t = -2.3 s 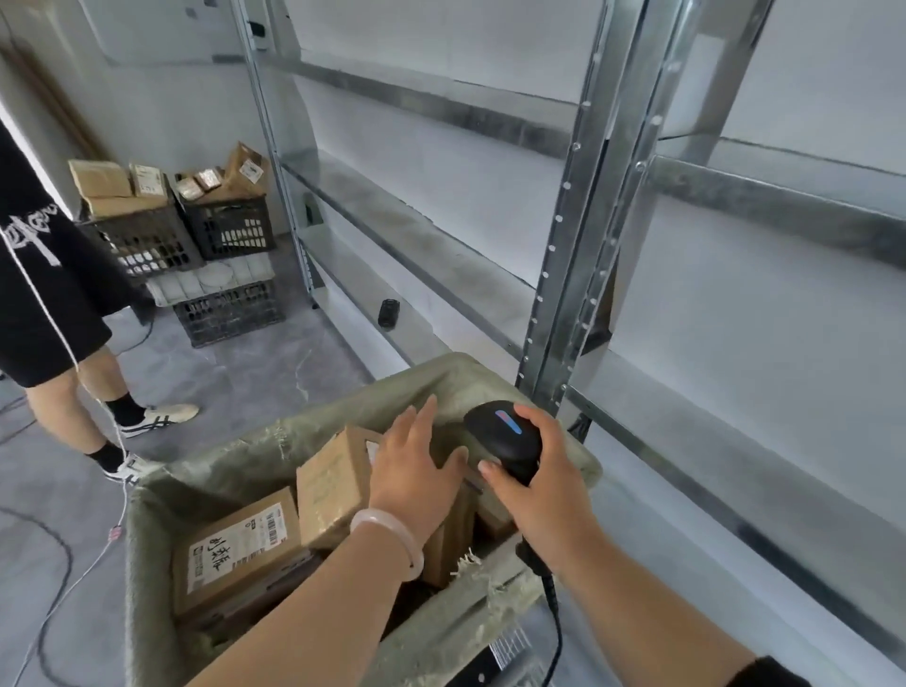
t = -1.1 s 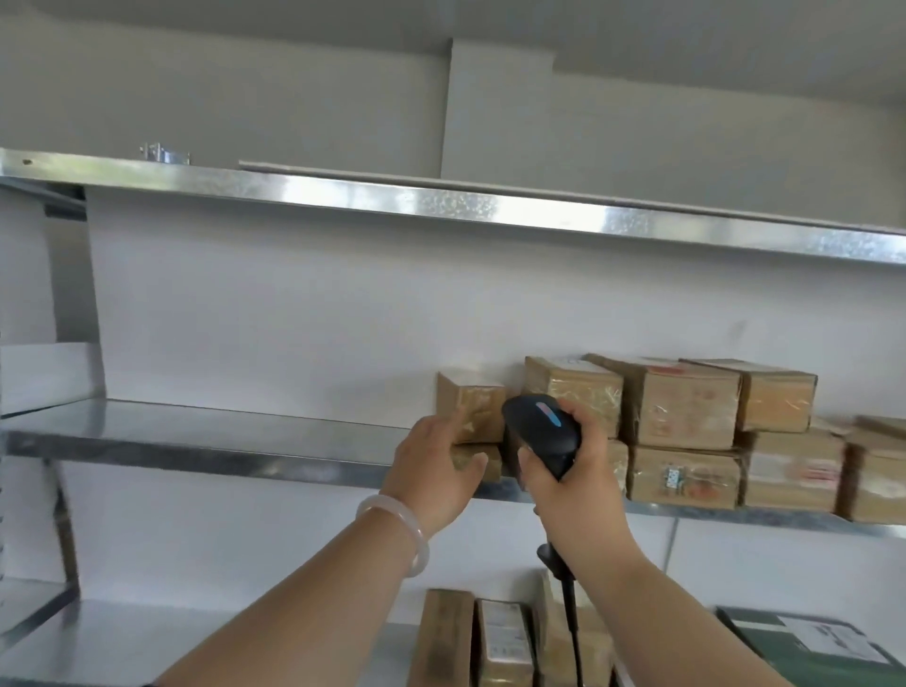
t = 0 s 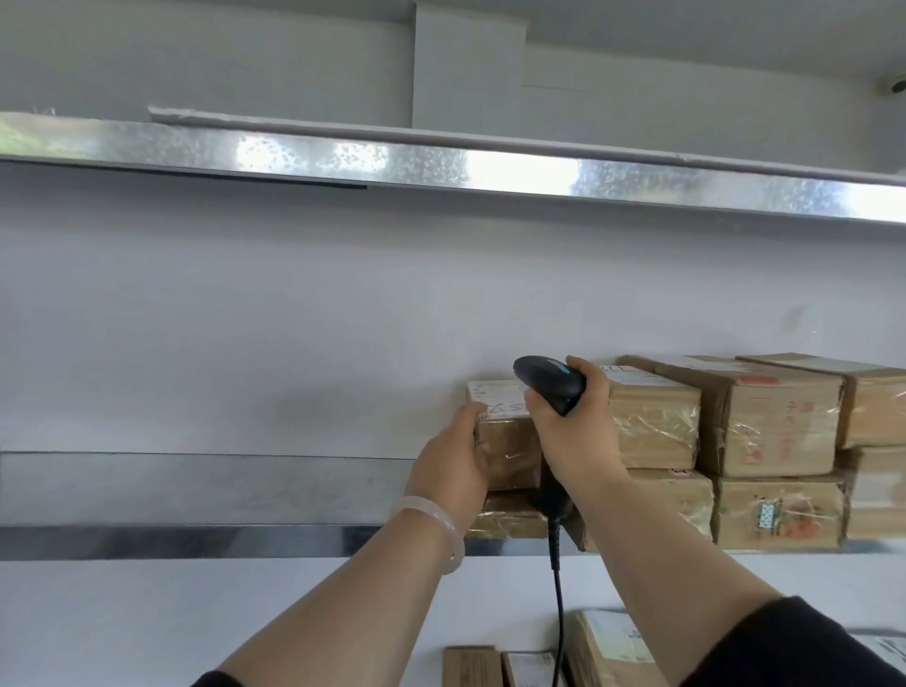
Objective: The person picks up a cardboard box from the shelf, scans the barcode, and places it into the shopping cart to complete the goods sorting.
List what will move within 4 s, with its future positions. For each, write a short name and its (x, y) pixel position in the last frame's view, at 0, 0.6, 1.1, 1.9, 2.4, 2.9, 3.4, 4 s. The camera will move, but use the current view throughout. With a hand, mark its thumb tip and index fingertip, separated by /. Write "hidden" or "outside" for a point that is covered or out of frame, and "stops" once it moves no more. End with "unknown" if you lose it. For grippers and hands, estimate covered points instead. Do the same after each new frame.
black handheld barcode scanner: (552, 394) (699, 492) (862, 658) outside outside outside outside outside
small taped box marked 6582: (504, 433) (576, 455) (685, 614) outside outside outside outside outside
left hand: (475, 438)/(482, 397) (577, 506)/(515, 435) (675, 630)/(635, 581) outside outside outside outside outside
right hand: (535, 386)/(569, 355) (654, 496)/(730, 450) (796, 679)/outside outside outside outside outside outside

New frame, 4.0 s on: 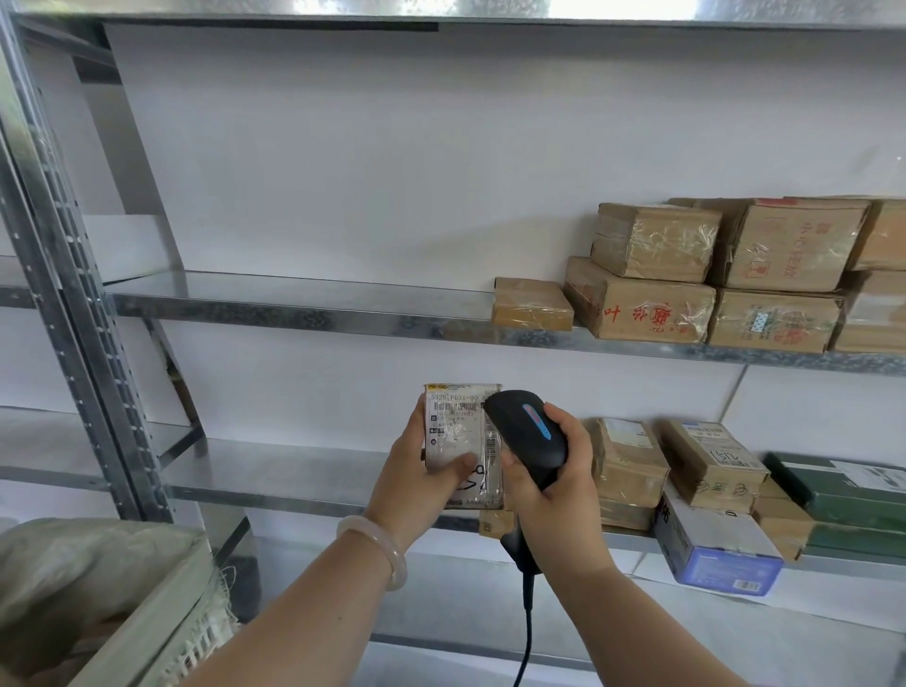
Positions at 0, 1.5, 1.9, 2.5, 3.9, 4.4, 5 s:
black handheld barcode scanner: (528, 439) (398, 470) (231, 510) outside (565, 319) (595, 295) (579, 288)
small taped box marked 6582: (463, 445) (359, 450) (188, 514) outside hidden hidden hidden
left hand: (477, 452)/(455, 397) (367, 465)/(339, 417) (201, 527)/(180, 479) outside (529, 308)/(514, 258) (540, 303)/(526, 271) (539, 320)/(538, 297)
right hand: (505, 458)/(540, 412) (375, 498)/(404, 439) (217, 546)/(229, 481) outside (539, 335)/(577, 284) (573, 304)/(605, 265) (558, 295)/(591, 262)

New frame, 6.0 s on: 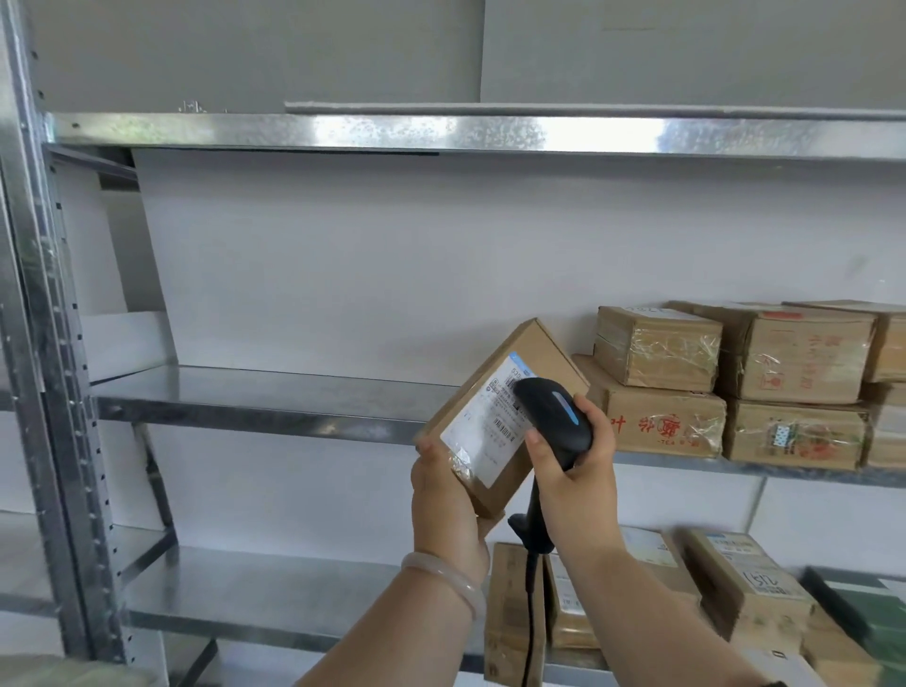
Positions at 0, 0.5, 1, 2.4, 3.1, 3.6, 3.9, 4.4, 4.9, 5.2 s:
black handheld barcode scanner: (553, 428) (573, 462) (583, 510) (241, 677) outside outside outside (445, 632) (573, 622) (566, 614)
flat cardboard box with blue-and-white label: (503, 418) (524, 455) (522, 510) (224, 619) outside outside outside hidden hidden hidden
long cardboard box marked 7786: (512, 613) (512, 613) (512, 613) (512, 613) (512, 613) (512, 613) (512, 613) (512, 613) (512, 613) (520, 589)
left hand: (422, 434)/(448, 435) (456, 499)/(460, 487) (500, 562)/(481, 534) outside/(187, 685) outside outside outside (408, 640)/(390, 585) (536, 620)/(530, 607) (542, 626)/(523, 587)
right hand: (530, 431)/(574, 398) (550, 471)/(590, 426) (559, 529)/(592, 472) outside/(248, 629) outside outside outside (429, 661)/(452, 598) (559, 641)/(579, 594) (555, 634)/(572, 590)

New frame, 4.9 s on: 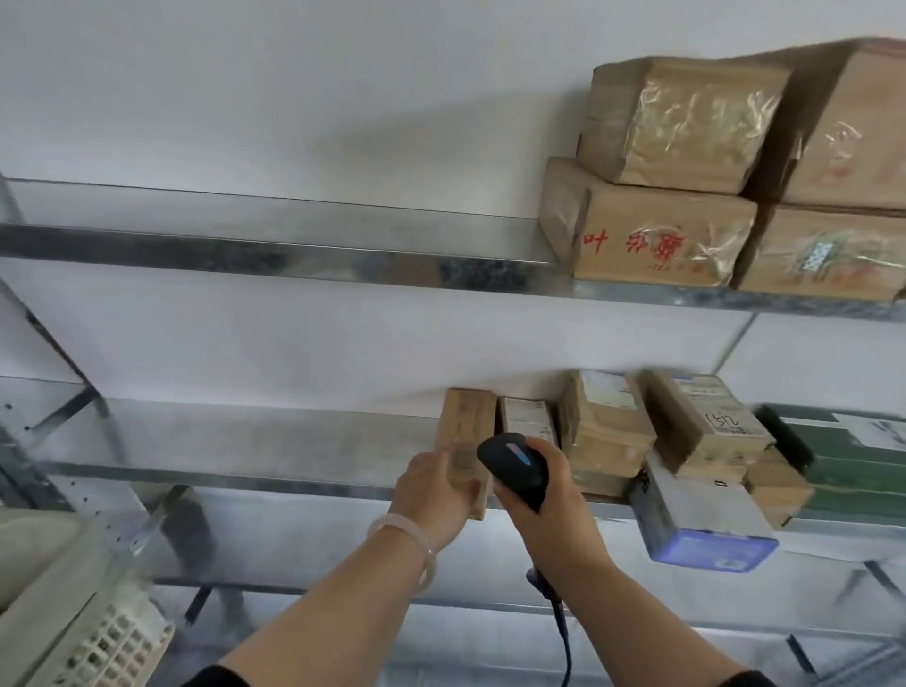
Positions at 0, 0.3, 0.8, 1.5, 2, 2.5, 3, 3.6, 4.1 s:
black handheld barcode scanner: (515, 470) (512, 459) (530, 459) (482, 496) (559, 565) (635, 598) (672, 621) (642, 591) (606, 582)
long cardboard box marked 7786: (466, 442) (470, 431) (474, 445) (455, 461) (480, 529) (536, 548) (572, 566) (546, 545) (502, 532)
left hand: (477, 467)/(473, 454) (486, 468)/(471, 432) (466, 464)/(455, 455) (463, 491)/(438, 474) (443, 569)/(440, 520) (556, 617)/(503, 521) (569, 598)/(508, 516) (555, 580)/(511, 500) (513, 565)/(464, 488)
right hand: (498, 488)/(525, 443) (498, 477)/(520, 436) (514, 471)/(537, 436) (465, 519)/(495, 467) (526, 567)/(584, 524) (594, 616)/(664, 559) (624, 640)/(705, 585) (603, 629)/(667, 553) (568, 613)/(631, 546)

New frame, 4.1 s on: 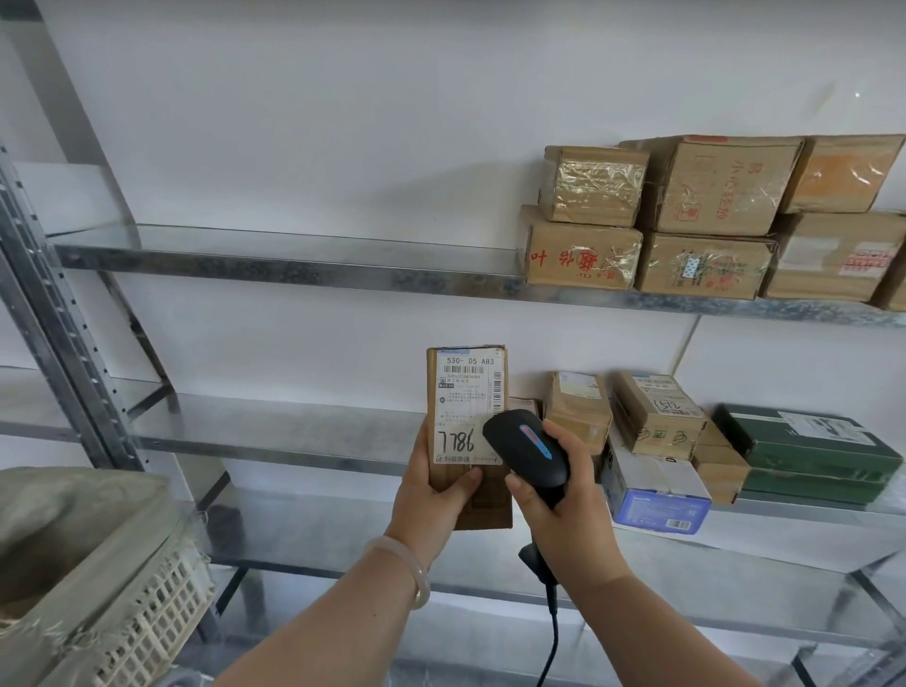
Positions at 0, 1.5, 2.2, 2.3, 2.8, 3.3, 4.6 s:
black handheld barcode scanner: (528, 456) (258, 489) outside outside outside (79, 490) (573, 432)
long cardboard box marked 7786: (469, 436) (239, 497) outside outside outside outside hidden
left hand: (478, 466)/(447, 416) (267, 528)/(222, 484) outside outside outside (68, 512)/(30, 489) (533, 443)/(512, 416)
right hand: (507, 481)/(541, 430) (233, 523)/(266, 453) outside outside outside (56, 516)/(85, 464) (555, 444)/(582, 411)

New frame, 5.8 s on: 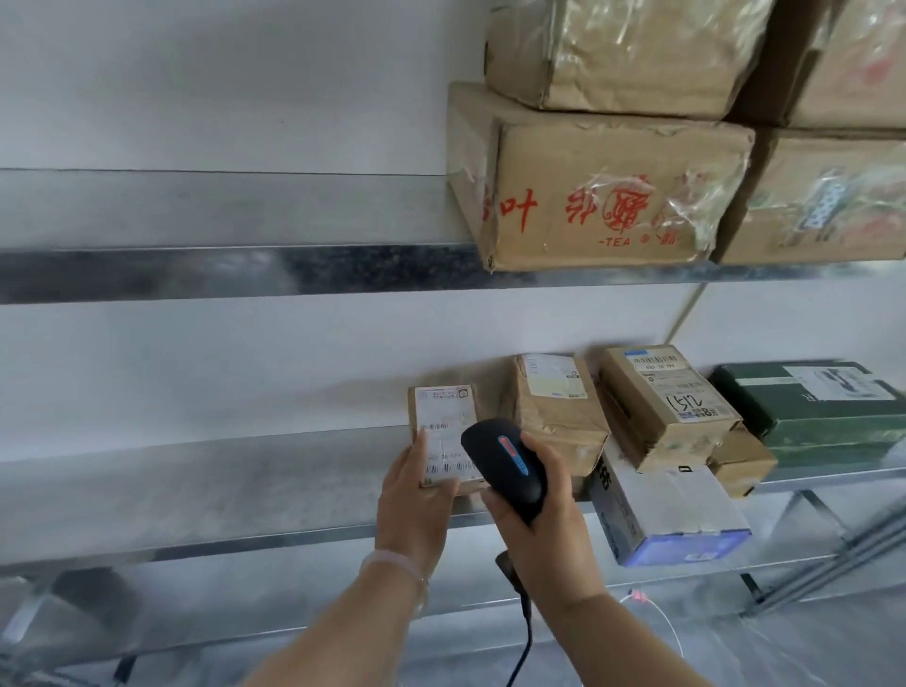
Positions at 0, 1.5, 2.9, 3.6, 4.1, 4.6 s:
black handheld barcode scanner: (505, 469) outside outside outside outside outside
small cardboard box with large white label: (446, 436) (580, 603) (530, 608) (540, 614) (578, 670) (513, 619)
left hand: (446, 476)/(423, 428) (574, 664)/(434, 561) (526, 624)/(414, 547) (555, 682)/(482, 623) outside/(559, 628) (534, 645)/(436, 579)
right hand: (483, 495)/(517, 443) outside outside outside/(830, 647) outside outside

